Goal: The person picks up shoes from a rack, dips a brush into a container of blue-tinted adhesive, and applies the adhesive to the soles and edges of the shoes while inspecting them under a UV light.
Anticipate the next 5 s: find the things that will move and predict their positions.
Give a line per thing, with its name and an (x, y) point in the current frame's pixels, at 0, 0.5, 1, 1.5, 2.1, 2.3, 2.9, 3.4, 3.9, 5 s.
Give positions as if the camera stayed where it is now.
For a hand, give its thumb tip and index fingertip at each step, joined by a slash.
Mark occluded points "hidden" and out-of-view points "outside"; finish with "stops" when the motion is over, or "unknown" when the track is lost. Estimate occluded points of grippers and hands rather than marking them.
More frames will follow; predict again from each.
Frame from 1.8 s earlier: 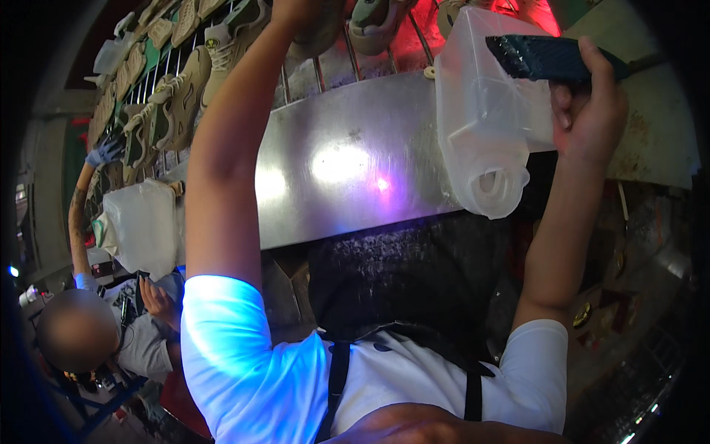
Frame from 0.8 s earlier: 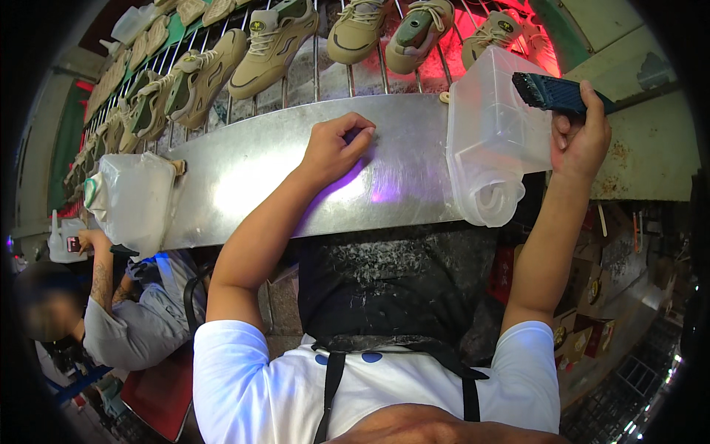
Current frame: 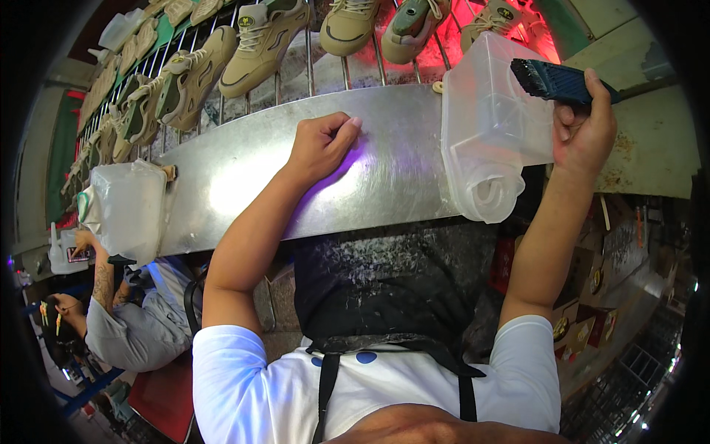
dark teal glue brush: (561, 83) (565, 86) (573, 85) (541, 210) (507, 209) (510, 220) (519, 199) (511, 211) (507, 227) (546, 166)
left hand: (355, 122)/(354, 135) (362, 130)/(361, 127) (360, 128)/(360, 126) (367, 137)/(366, 130) (366, 136)/(364, 129) (365, 137)/(364, 130) (365, 136)/(365, 128) (362, 135)/(362, 128) (362, 136)/(361, 129) (344, 124)/(347, 117)
right hand: (591, 71)/(582, 88) (597, 75)/(583, 85) (607, 93)/(592, 87) (542, 222)/(549, 198) (510, 221)/(506, 199) (518, 224)/(505, 211) (518, 208)/(525, 194) (509, 205)/(515, 203) (508, 242)/(517, 229) (557, 130)/(557, 136)

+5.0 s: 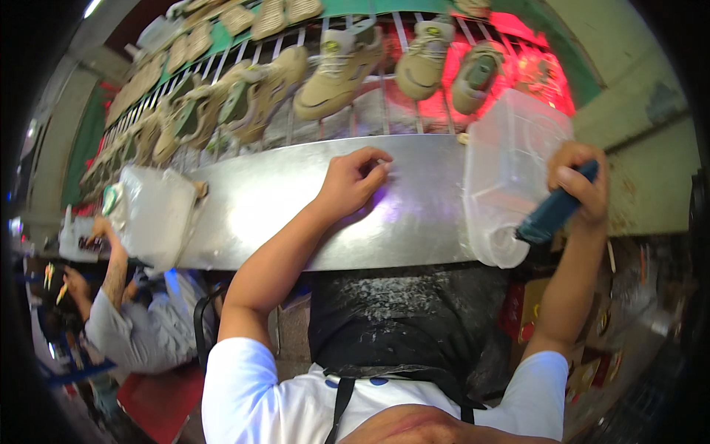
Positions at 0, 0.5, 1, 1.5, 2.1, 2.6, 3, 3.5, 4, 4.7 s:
dark teal glue brush: (555, 206) (556, 206) (550, 200) (556, 200) (555, 197) (553, 196) (559, 230) (529, 253) (527, 246) (532, 249)
beige sneaker upper on a last: (210, 108) (221, 107) (222, 102) (284, 65) (375, 220) (340, 146) (297, 168) (306, 168) (299, 177) (320, 191)
left hand: (384, 166)/(386, 160) (223, 93)/(203, 84) (227, 102)/(212, 85) (250, 96)/(235, 53) (354, 250)/(438, 199) (363, 197)/(338, 59) (314, 241)/(305, 167) (336, 220)/(331, 178) (327, 208)/(322, 173) (337, 219)/(332, 165)
right hand: (564, 174)/(565, 181) (564, 175)/(577, 170) (554, 171)/(563, 165) (560, 167)/(568, 177) (558, 166)/(565, 176) (560, 164)/(565, 173) (582, 208)/(569, 209) (529, 257)/(536, 243) (523, 249)/(527, 238) (531, 251)/(532, 240)

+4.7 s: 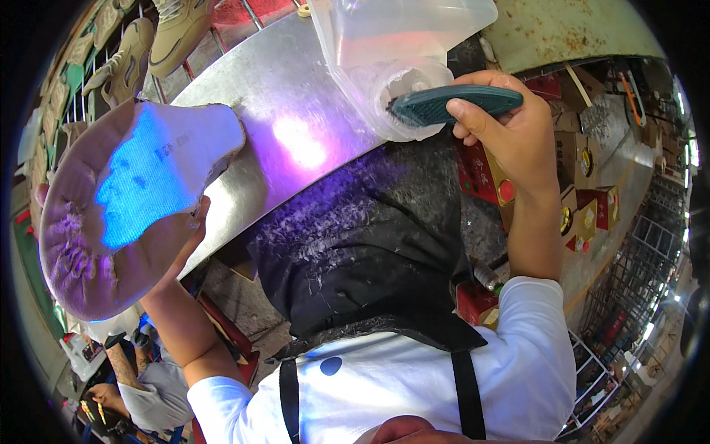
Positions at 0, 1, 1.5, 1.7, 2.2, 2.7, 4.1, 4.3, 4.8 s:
dark teal glue brush: (453, 104) (351, 185) (321, 290) (304, 169) (315, 234) (299, 173) (327, 233) (328, 235) (345, 274)
beige sneaker upper on a last: (135, 198) (234, 239) (237, 240) (235, 238) (230, 236) (233, 233) (232, 235) (231, 237) (237, 243)
left hand: (153, 224)/(136, 158) (237, 277)/(205, 253) (245, 296)/(216, 259) (241, 307)/(215, 257) (255, 285)/(217, 283) (255, 283)/(231, 307) (245, 296)/(233, 255) (250, 292)/(239, 278) (241, 290)/(230, 225)
right hand: (451, 108)/(448, 92) (394, 164)/(363, 162) (343, 274)/(311, 244) (322, 196)/(307, 166) (326, 243)/(325, 225) (310, 181)/(294, 163) (338, 242)/(330, 229) (341, 243)/(331, 233) (359, 284)/(338, 254)

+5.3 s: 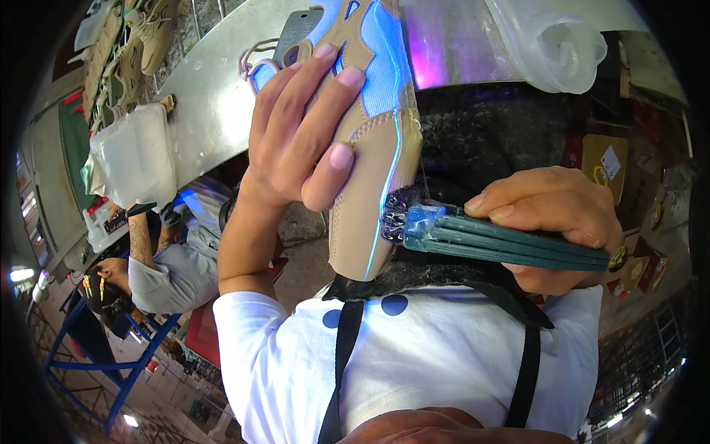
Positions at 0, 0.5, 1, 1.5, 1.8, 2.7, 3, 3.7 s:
dark teal glue brush: (494, 239) (506, 291) (546, 343) hidden hidden hidden hidden outside
beige sneaker upper on a last: (361, 122) (374, 135) (394, 84) outside outside outside outside outside
left hand: (356, 132)/(351, 98) (355, 91)/(341, 64) (366, 54)/outside (390, 40)/outside (364, 22)/outside (303, 68)/outside (299, 53)/outside (297, 42)/outside
right hand: (501, 254)/(502, 209) (515, 328)/(528, 259) (530, 364)/(598, 328) unknown

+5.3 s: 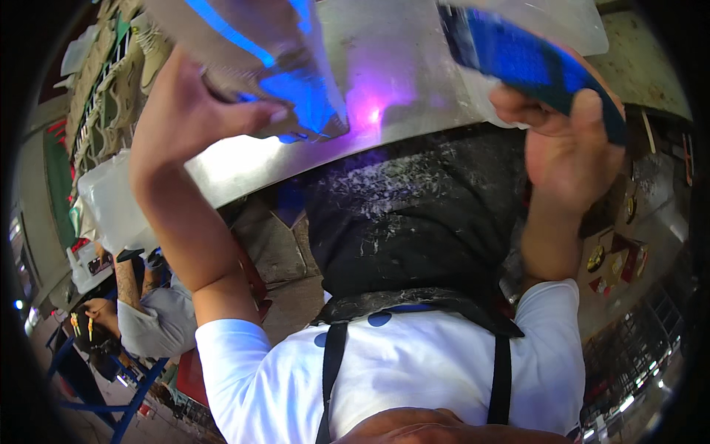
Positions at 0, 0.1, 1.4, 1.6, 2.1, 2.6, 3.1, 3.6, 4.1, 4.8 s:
dark teal glue brush: (530, 67) (548, 83) (474, 94) (458, 139) (490, 162) (467, 211) (462, 232) (468, 235) (491, 235) (557, 145)
beige sneaker upper on a last: (264, 61) (267, 58) (330, 145) (334, 162) (319, 172) (311, 160) (312, 160) (313, 160) (314, 161) (290, 123)
left hand: (281, 109)/(268, 30) (277, 124)/(263, 48) (263, 174)/(270, 49) (271, 195)/(285, 52) (263, 219)/(279, 54) (269, 195)/(261, 53) (287, 194)/(268, 43) (264, 161)/(268, 48) (250, 133)/(263, 58) (215, 104)/(254, 89)
right hand: (574, 89)/(532, 40) (604, 114)/(566, 64) (549, 122)/(492, 90) (503, 190)/(476, 125) (520, 202)/(511, 110) (482, 250)/(469, 187) (483, 271)/(469, 210) (485, 273)/(471, 214) (512, 273)/(494, 211) (586, 196)/(571, 163)

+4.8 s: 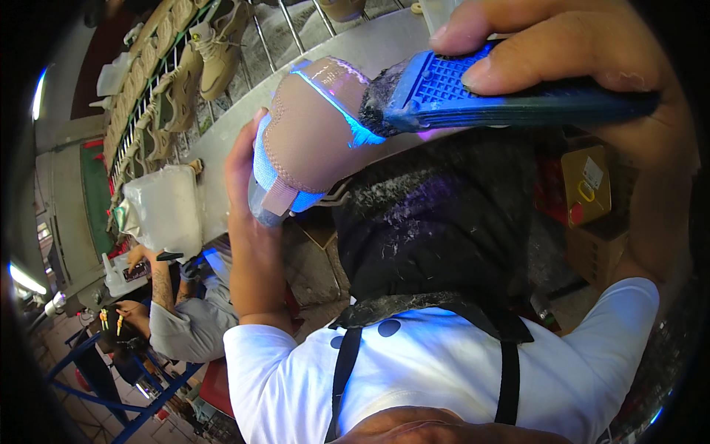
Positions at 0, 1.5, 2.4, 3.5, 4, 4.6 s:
dark teal glue brush: (499, 94) (425, 97) outside outside outside outside
beige sneaker upper on a last: (319, 133) (292, 182) (275, 127) (276, 11) outside outside
left hand: (258, 117)/(289, 106) (304, 180)/(353, 200) (237, 141)/(222, 59) (246, 0)/outside outside (298, 34)/(299, 22)
right hand: (541, 129)/(510, 102) (493, 103)/(476, 49) unknown

